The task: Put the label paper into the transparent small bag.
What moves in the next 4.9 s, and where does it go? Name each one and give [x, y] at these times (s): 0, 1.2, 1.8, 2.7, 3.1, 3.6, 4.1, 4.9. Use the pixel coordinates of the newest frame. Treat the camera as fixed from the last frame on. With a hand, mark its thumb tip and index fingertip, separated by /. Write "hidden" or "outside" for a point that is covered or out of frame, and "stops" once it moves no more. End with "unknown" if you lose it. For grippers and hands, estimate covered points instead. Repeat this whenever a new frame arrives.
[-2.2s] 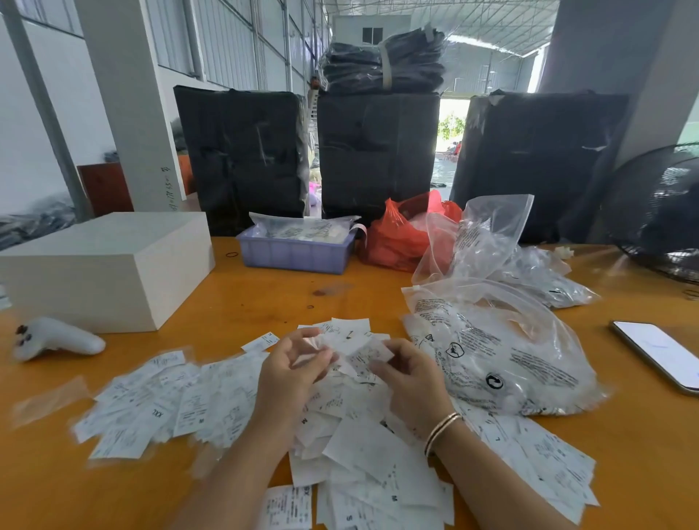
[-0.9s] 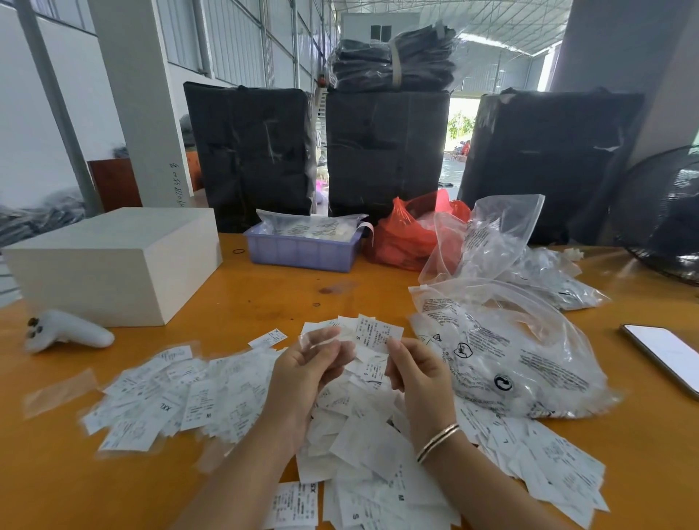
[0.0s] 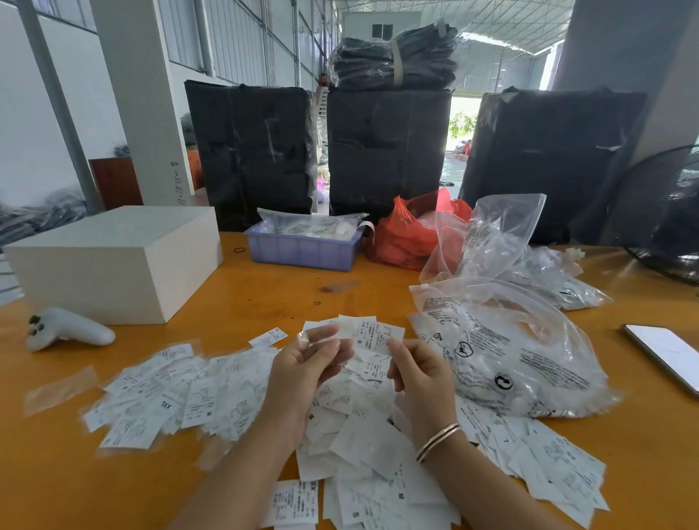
white printed label: [381, 337] [382, 338] [381, 337] [383, 335] [383, 335] [362, 352] [359, 353] [326, 350]
small transparent bag: [331, 342] [338, 345] [339, 345] [336, 344] [337, 345] [328, 350] [347, 353] [326, 350]
left hand: [334, 342]/[335, 328] [340, 346]/[336, 325] [344, 346]/[340, 329] [340, 337]/[346, 330] [339, 335]/[347, 329] [333, 334]/[338, 329] [349, 345]/[360, 343] [319, 337]/[319, 331]
right hand: [390, 341]/[387, 360] [387, 344]/[385, 339] [386, 344]/[390, 347] [388, 342]/[392, 344] [388, 343]/[392, 345] [366, 357]/[368, 355] [372, 350]/[377, 344] [356, 359]/[357, 320]

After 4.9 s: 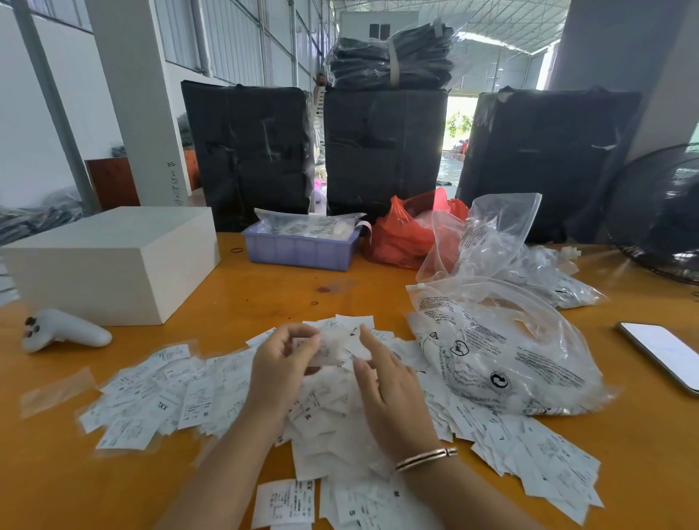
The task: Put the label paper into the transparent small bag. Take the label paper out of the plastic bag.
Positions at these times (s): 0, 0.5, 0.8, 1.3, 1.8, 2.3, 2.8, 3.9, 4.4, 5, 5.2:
small transparent bag: hidden hidden hidden hidden [403, 321] [363, 362] [342, 348] [348, 348] [351, 343] [359, 342] [351, 344]
white printed label: hidden hidden hidden hidden hidden hidden hidden [371, 350] [397, 348] [391, 337] [383, 349]
left hand: [316, 337]/[316, 331] [292, 347]/[291, 324] [366, 381]/[374, 355] [367, 383]/[375, 368] [361, 361]/[364, 336] [350, 363]/[353, 359] [331, 336]/[343, 344] [336, 341]/[347, 336] [342, 342]/[355, 333] [356, 360]/[355, 347] [338, 343]/[345, 345]
right hand: [352, 358]/[353, 320] [473, 309]/[455, 297] [476, 334]/[476, 328] [476, 324]/[481, 342] [403, 327]/[398, 335] [376, 350]/[365, 364] [367, 358]/[362, 362] [370, 360]/[362, 352] [395, 349]/[391, 340] [390, 350]/[380, 346] [369, 362]/[363, 364]

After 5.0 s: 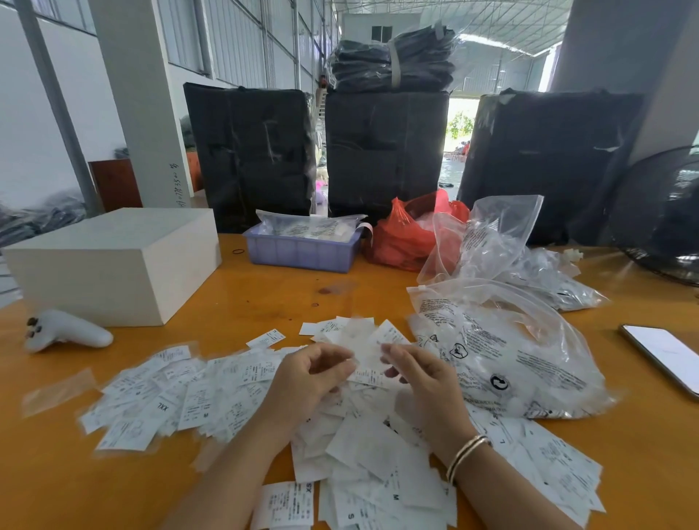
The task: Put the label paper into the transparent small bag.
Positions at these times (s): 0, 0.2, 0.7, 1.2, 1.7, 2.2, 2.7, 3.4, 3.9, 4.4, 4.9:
small transparent bag: [358, 344] [351, 346] [348, 357] [346, 360] [348, 363] [347, 364] [349, 365] [349, 367] [350, 367] [354, 369] [365, 376]
white printed label: [391, 339] [382, 351] [403, 336] [390, 355] [389, 356] [388, 358] [396, 353] [387, 367] [397, 357] [392, 366] [376, 376]
left hand: [356, 362]/[355, 349] [338, 345]/[345, 346] [355, 360]/[353, 360] [358, 358]/[358, 357] [363, 368]/[356, 371] [359, 367]/[357, 367] [361, 368]/[365, 365] [360, 371]/[361, 374] [360, 373]/[360, 371] [366, 376]/[367, 378] [369, 385]/[364, 365]
right hand: [390, 352]/[380, 348] [369, 365]/[362, 366] [397, 351]/[404, 343] [386, 361]/[386, 377] [387, 361]/[390, 373] [387, 362]/[394, 379] [398, 357]/[387, 364] [389, 365]/[393, 388] [399, 360]/[396, 375] [394, 365]/[390, 382] [381, 383]/[363, 367]

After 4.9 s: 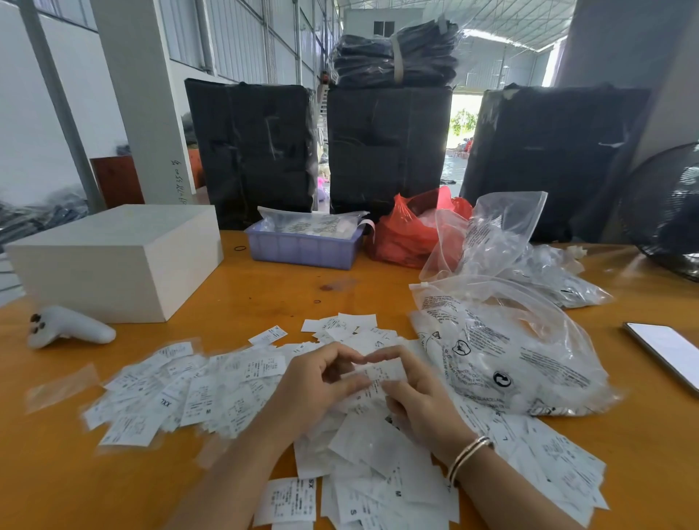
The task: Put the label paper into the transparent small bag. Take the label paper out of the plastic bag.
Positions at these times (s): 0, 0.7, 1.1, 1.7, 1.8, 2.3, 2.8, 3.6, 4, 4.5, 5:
small transparent bag: [368, 373] [338, 354] hidden hidden hidden hidden hidden hidden hidden hidden hidden
white printed label: [379, 373] [338, 354] hidden hidden hidden hidden hidden hidden hidden hidden hidden
small transparent bag: hidden hidden hidden hidden hidden [360, 349] [337, 341] [353, 350] [358, 359] [368, 367] [366, 364]
white printed label: hidden hidden hidden hidden hidden hidden hidden [388, 328] [400, 340] stops
left hand: [372, 382]/[367, 362] [347, 349]/[344, 345] [302, 347]/[303, 332] [358, 369]/[368, 364] [359, 370]/[367, 367] [369, 364]/[359, 321] [335, 344]/[334, 349] [348, 348]/[356, 346] [363, 360]/[368, 356] [369, 364]/[377, 367] [360, 356]/[371, 359]
right hand: [384, 379]/[366, 363] [393, 352]/[383, 345] [496, 311]/[481, 313] [498, 326]/[500, 347] [502, 322]/[502, 341] [365, 351]/[357, 355] [407, 352]/[395, 338] [387, 342]/[378, 352] [381, 347]/[384, 344] [375, 348]/[382, 363] [386, 344]/[383, 354]

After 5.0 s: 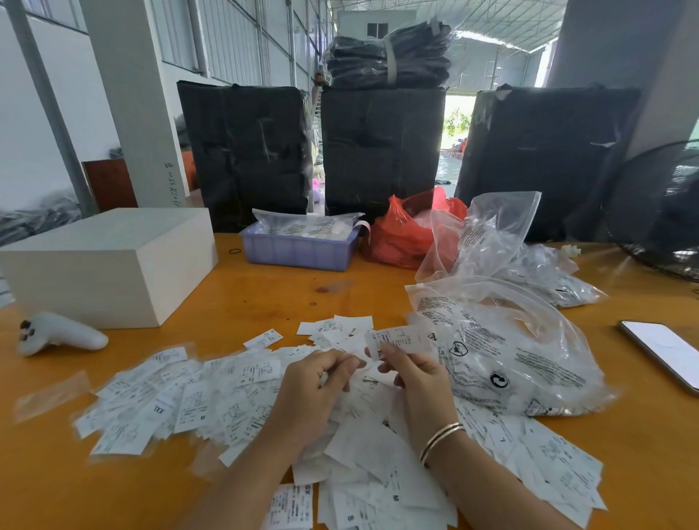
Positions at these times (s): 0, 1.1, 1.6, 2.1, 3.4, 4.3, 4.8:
small transparent bag: [362, 367] [359, 360] [314, 351] hidden hidden hidden hidden
white printed label: [399, 341] [362, 358] [314, 351] hidden hidden hidden hidden
small transparent bag: hidden hidden hidden hidden [349, 365] [336, 354] [336, 350]
left hand: [355, 359]/[366, 361] [364, 366]/[361, 362] [331, 345]/[326, 334] [318, 357]/[310, 337] [367, 378]/[363, 346] [334, 352]/[339, 342] [339, 357]/[343, 334]
right hand: [382, 346]/[378, 356] [372, 356]/[372, 352] [380, 344]/[369, 329] [477, 321]/[482, 329] [363, 358]/[354, 373] [387, 361]/[374, 358] [377, 358]/[385, 324]

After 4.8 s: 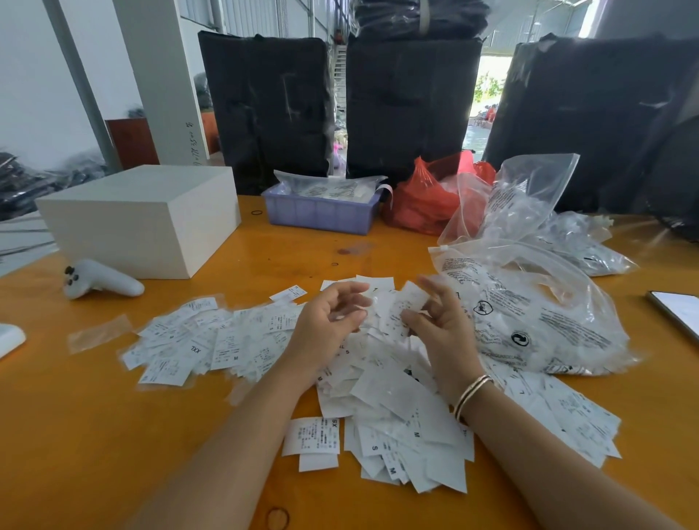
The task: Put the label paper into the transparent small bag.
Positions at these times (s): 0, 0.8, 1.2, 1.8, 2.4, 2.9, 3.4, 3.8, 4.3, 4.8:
small transparent bag: [362, 302] [365, 299] [359, 296] [364, 311] [363, 308] [363, 307] [365, 312] [382, 322] [375, 318] [339, 308]
white printed label: [411, 299] [409, 303] [407, 303] [393, 322] [404, 304] [403, 305] [395, 318] [396, 324] [377, 318] [339, 308]
left hand: [364, 309]/[369, 286] [370, 305]/[373, 284] [369, 302]/[368, 277] [372, 304]/[371, 294] [371, 297]/[373, 298] [371, 297]/[374, 299] [373, 301]/[373, 303] [377, 317]/[380, 305] [376, 312]/[376, 297] [341, 304]/[343, 286]
right hand: [401, 311]/[410, 280] [405, 305]/[414, 303] [400, 306]/[410, 302] [383, 324]/[381, 320] [405, 308]/[404, 298] [406, 307]/[403, 303] [394, 317]/[390, 307] [400, 323]/[389, 306] [393, 316]/[383, 310] [468, 259]/[456, 247]

